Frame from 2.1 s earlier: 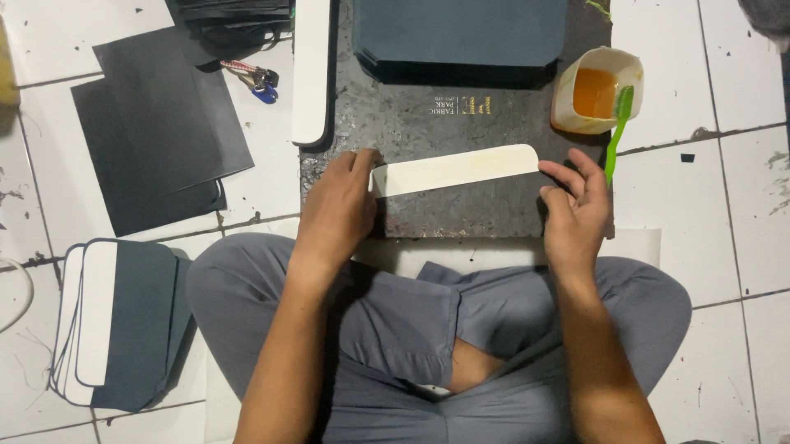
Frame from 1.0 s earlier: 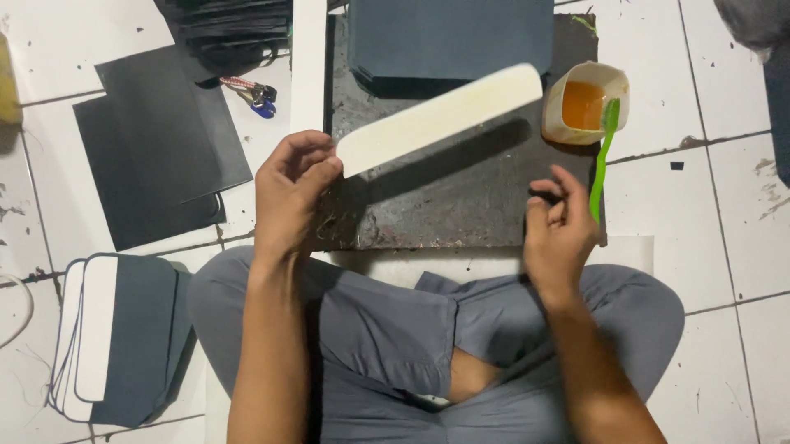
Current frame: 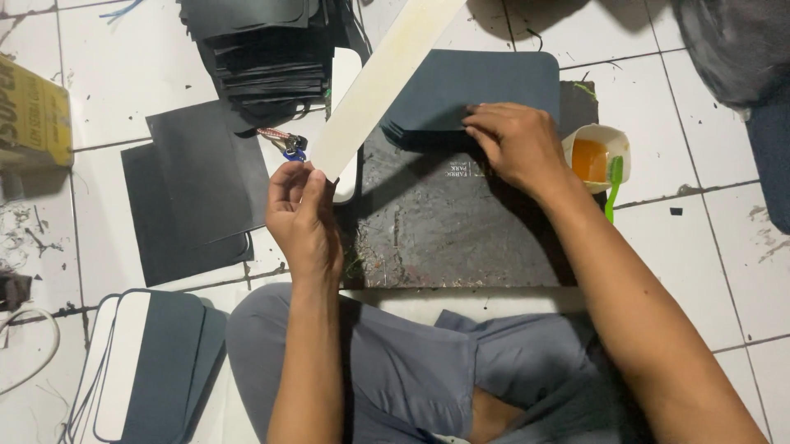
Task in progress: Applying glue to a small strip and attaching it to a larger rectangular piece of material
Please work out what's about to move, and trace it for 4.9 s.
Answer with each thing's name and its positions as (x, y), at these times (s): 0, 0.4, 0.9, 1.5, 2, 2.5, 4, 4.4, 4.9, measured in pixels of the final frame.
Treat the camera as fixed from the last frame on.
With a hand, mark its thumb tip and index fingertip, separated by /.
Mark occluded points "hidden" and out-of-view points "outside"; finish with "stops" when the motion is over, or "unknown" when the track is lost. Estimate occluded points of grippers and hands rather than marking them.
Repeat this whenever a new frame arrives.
white rounded strip: (384, 74) (364, 79) (382, 85) (388, 94) (478, 129) (537, 146) (495, 209) (489, 213) (481, 210)
blue-grey rectangular panel: (472, 90) (488, 176) (481, 222) (477, 226) (484, 228) stops
left hand: (315, 171)/(296, 164) (309, 172)/(290, 166) (322, 171)/(301, 165) (328, 173)/(308, 167) (407, 204)/(384, 189) (473, 240)/(450, 226) (403, 210)/(401, 207) (404, 222)/(403, 219) (400, 216)/(397, 216)
right hand: (469, 130)/(469, 123) (488, 219)/(487, 208) (477, 262)/(476, 257) (472, 267)/(470, 262) (491, 245)/(491, 231) (489, 245)/(496, 245) (578, 226)/(585, 224) (570, 227)/(574, 226) (564, 222)/(560, 229)

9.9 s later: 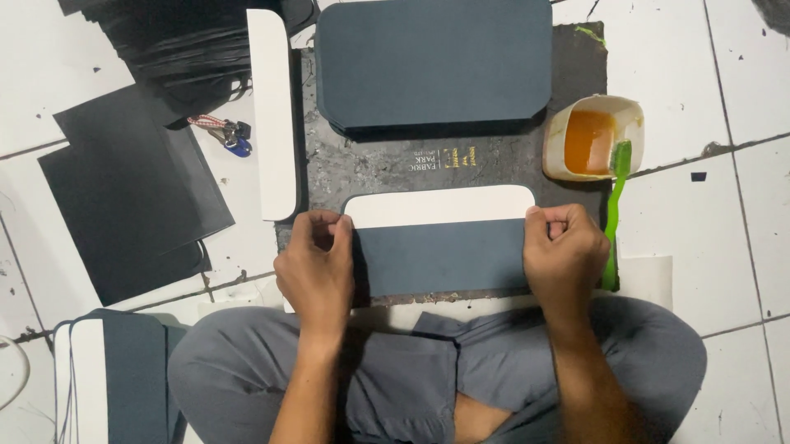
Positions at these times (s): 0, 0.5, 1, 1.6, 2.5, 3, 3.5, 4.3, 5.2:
white rounded strip: (439, 206) (438, 205) (437, 202) (442, 189) (453, 177) (446, 167) (447, 164) (441, 164) (435, 151)
blue-grey rectangular panel: (441, 241) (441, 241) (441, 241) (441, 241) (441, 241) (441, 241) (441, 241) (448, 226) (441, 209)
left hand: (344, 223)/(338, 223) (342, 221)/(335, 226) (345, 221)/(333, 223) (372, 231)/(367, 195) (429, 237)/(382, 185) (428, 246)/(371, 184) (412, 247)/(362, 187) (352, 217)/(340, 213) (353, 201)/(335, 172)
right hand: (536, 211)/(541, 222) (536, 212)/(543, 224) (538, 216)/(546, 230) (472, 224)/(483, 205) (496, 224)/(516, 177) (439, 223)/(458, 173) (419, 229)/(415, 184) (520, 216)/(552, 164) (550, 196)/(568, 165)

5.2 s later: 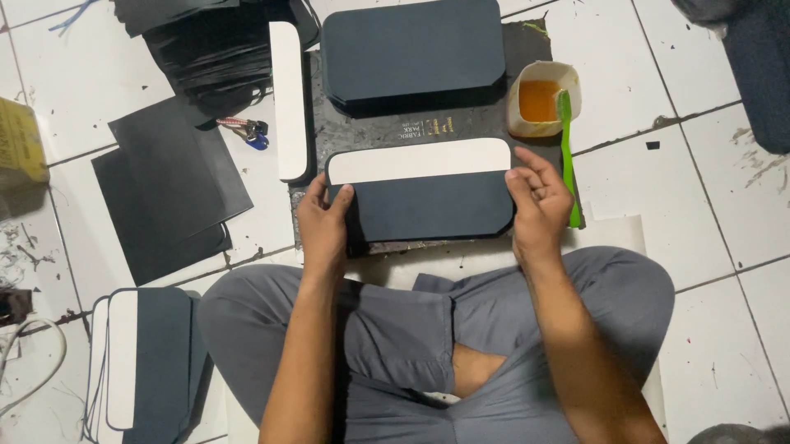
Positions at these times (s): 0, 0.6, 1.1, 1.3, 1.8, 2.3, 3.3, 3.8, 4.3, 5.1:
white rounded strip: (420, 160) (424, 168) (423, 174) (425, 175) (430, 169) (416, 151) (116, 369) stops
blue-grey rectangular panel: (421, 190) (425, 197) (426, 202) (427, 205) (432, 199) (419, 181) (143, 367) stops
left hand: (350, 189)/(336, 170) (342, 185)/(339, 172) (340, 185)/(342, 167) (341, 185)/(341, 166) (334, 193)/(344, 180) (319, 187)/(326, 171) (89, 412)/(102, 395) unknown
right hand: (510, 176)/(521, 150) (510, 175)/(524, 151) (510, 174)/(520, 150) (506, 173)/(525, 152) (527, 174)/(529, 156) (539, 163)/(515, 145) (486, 158)/(478, 145) (459, 187)/(455, 173) (453, 186)/(451, 176) (441, 191)/(442, 183)

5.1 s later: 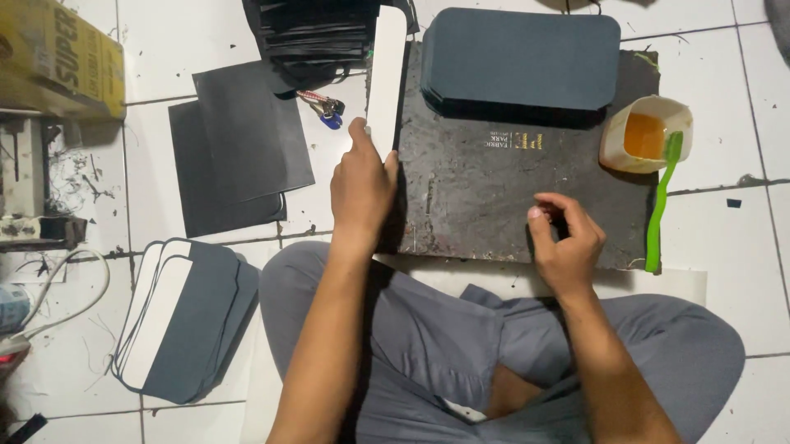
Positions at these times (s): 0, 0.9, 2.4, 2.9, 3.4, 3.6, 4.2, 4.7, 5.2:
white rounded strip: (385, 80) (510, 145) (511, 192) (507, 192) (506, 197) (510, 199) (515, 200) stops
green toothbrush: (660, 200) (660, 200) (660, 200) (666, 203) (706, 176) (688, 163) (744, 188) (741, 217) outside
left hand: (392, 159)/(362, 128) (503, 231)/(485, 208) (493, 204)/(492, 179) (494, 202)/(496, 180) (498, 209)/(496, 186) (501, 211)/(500, 187) (507, 211)/(504, 191) stops
right hand: (533, 208)/(536, 200) (534, 220)/(503, 199) (561, 201)/(565, 184) (652, 228)/(672, 220) (738, 197)/(738, 175) (724, 180)/(719, 159) outside/(786, 200) (770, 250)/(773, 224) outside

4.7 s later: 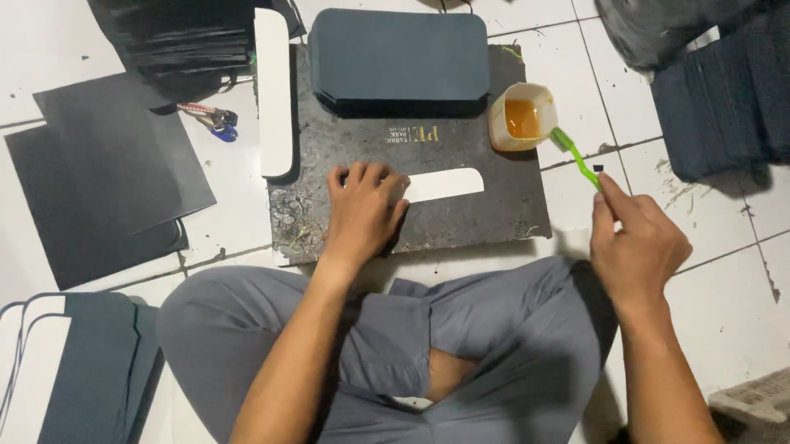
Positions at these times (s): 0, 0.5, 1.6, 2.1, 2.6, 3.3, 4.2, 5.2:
green toothbrush: (588, 173) (662, 154) (484, 213) (495, 212) (412, 226) (386, 221) (493, 210) (501, 217)
left hand: (404, 200)/(403, 178) (402, 199)/(404, 178) (385, 204)/(387, 183) (377, 198)/(386, 178) (331, 172)/(363, 150) (283, 160)/(295, 140) (290, 164)/(300, 143) (304, 167)/(315, 147)
right hand: (609, 196)/(608, 175) (676, 182)/(684, 158) (497, 235)/(492, 214) (502, 234)/(501, 215) (423, 250)/(422, 230) (404, 248)/(397, 227) (504, 235)/(501, 218) (510, 243)/(509, 226)

